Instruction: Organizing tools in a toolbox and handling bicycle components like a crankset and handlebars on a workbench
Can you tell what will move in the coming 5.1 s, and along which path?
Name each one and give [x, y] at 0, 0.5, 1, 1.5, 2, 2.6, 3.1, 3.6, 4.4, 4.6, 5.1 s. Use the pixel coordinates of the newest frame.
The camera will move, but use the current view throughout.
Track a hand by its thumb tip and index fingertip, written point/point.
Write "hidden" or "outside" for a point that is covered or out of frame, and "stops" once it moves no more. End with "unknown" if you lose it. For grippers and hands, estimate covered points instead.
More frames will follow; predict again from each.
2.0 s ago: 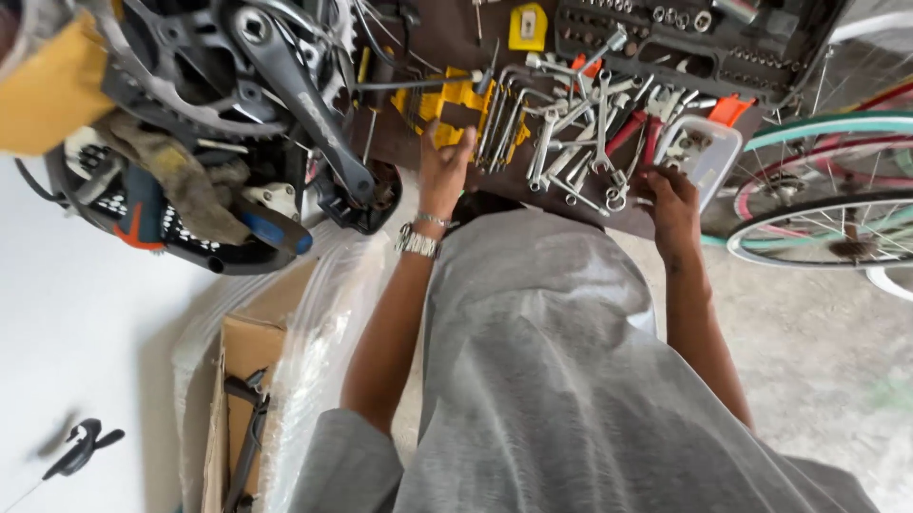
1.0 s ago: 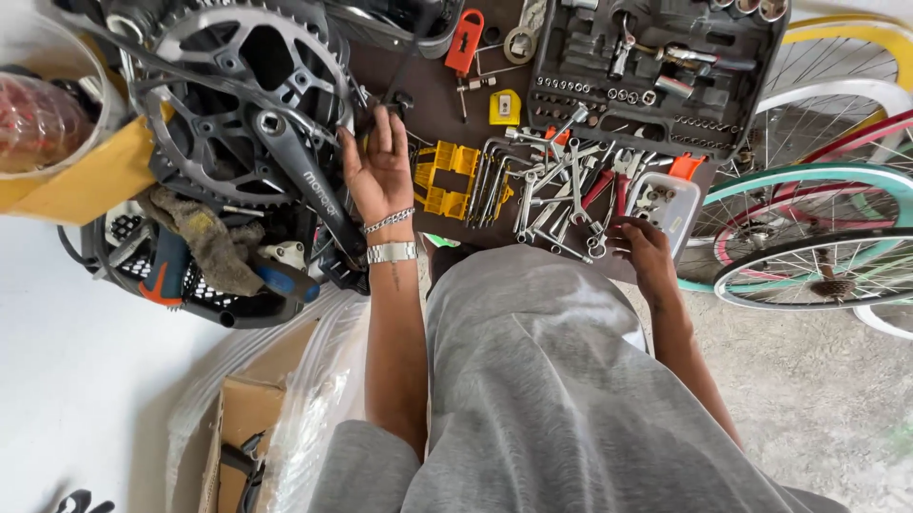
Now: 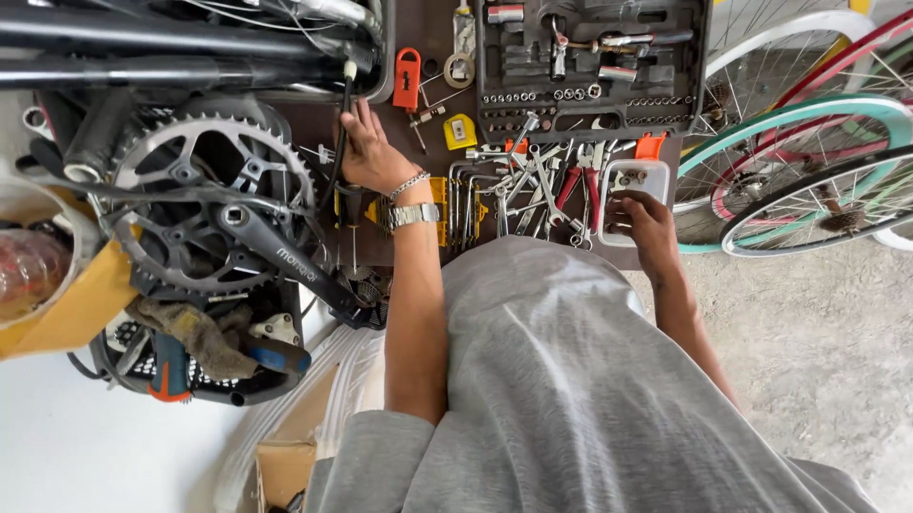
clear plastic tub of small parts: [632, 200] [631, 200] [638, 200] [638, 200] [638, 200] [638, 200] [638, 200] [638, 200] [621, 209] [613, 210] [719, 60]
Y-shaped socket wrench: [511, 152] [511, 152] [511, 152] [511, 152] [511, 152] [523, 136] [524, 142] [521, 142] [528, 46] [533, 44] [542, 32]
silver combination wrench: hidden hidden hidden hidden hidden hidden hidden hidden hidden [533, 49] [514, 63]
left hand: [348, 117]/[354, 109] [363, 108]/[377, 116] [503, 194]/[500, 204] [525, 196]/[521, 205] [489, 168]/[484, 170] [500, 160]/[515, 137] [509, 163]/[511, 148] [515, 160]/[514, 150] [526, 58]/[523, 50] [529, 68]/[526, 51] [541, 214]/[539, 182]
right hand: [627, 201]/[617, 195] [657, 217]/[648, 210] [558, 214]/[576, 219] [555, 207]/[565, 212] [548, 212]/[551, 205] [596, 226]/[596, 219] [575, 188]/[588, 187] [576, 139]/[585, 152] [640, 225]/[649, 221] [637, 229]/[645, 224] [730, 98]/[718, 105]

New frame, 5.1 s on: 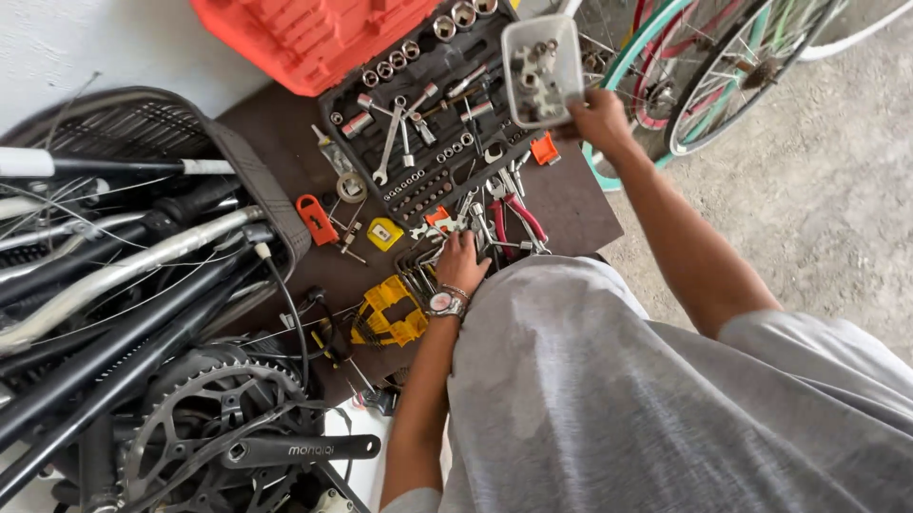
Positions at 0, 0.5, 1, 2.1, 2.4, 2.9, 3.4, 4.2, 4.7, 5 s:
clear plastic tub of small parts: [542, 71] [526, 88] [526, 88] [526, 88] [526, 88] [526, 88] [526, 88] [526, 88] [526, 88] hidden
red-handled pliers: [511, 214] [511, 214] [508, 221] [419, 154] [419, 154] [419, 154] hidden hidden hidden hidden
slim silver wrench: hidden [477, 233] [404, 147] [404, 149] [404, 149] [404, 149] hidden hidden hidden hidden
small hex key: hidden hidden hidden hidden hidden [404, 242] [389, 365] [378, 351] hidden hidden
left hand: [490, 260]/[471, 237] [488, 260]/[479, 248] [411, 173]/[411, 166] [446, 256]/[443, 218] [445, 241]/[450, 230] [414, 244]/[409, 244] [395, 359]/[397, 356] [384, 340]/[377, 346] [421, 304]/[422, 301] [467, 281]/[458, 289]
right hand: [569, 100]/[566, 104] [546, 163]/[544, 162] [524, 237]/[535, 229] [478, 160]/[475, 159] [560, 223]/[557, 218] [510, 222]/[505, 214] [499, 259]/[495, 251] [499, 255]/[495, 246] [504, 259]/[500, 252] [511, 267]/[507, 260]

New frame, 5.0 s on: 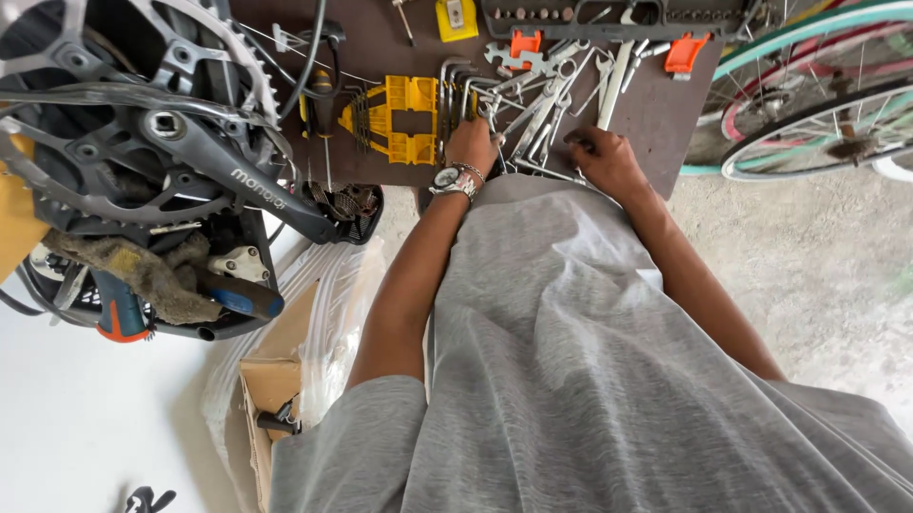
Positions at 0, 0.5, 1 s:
small silver spanner: [549, 172] [536, 165] [567, 147]
left hand: [501, 134]/[485, 136] [495, 121]/[495, 132] [502, 119]/[492, 114]
right hand: [569, 144]/[567, 135] [555, 170]/[565, 157] [571, 166]/[585, 157]

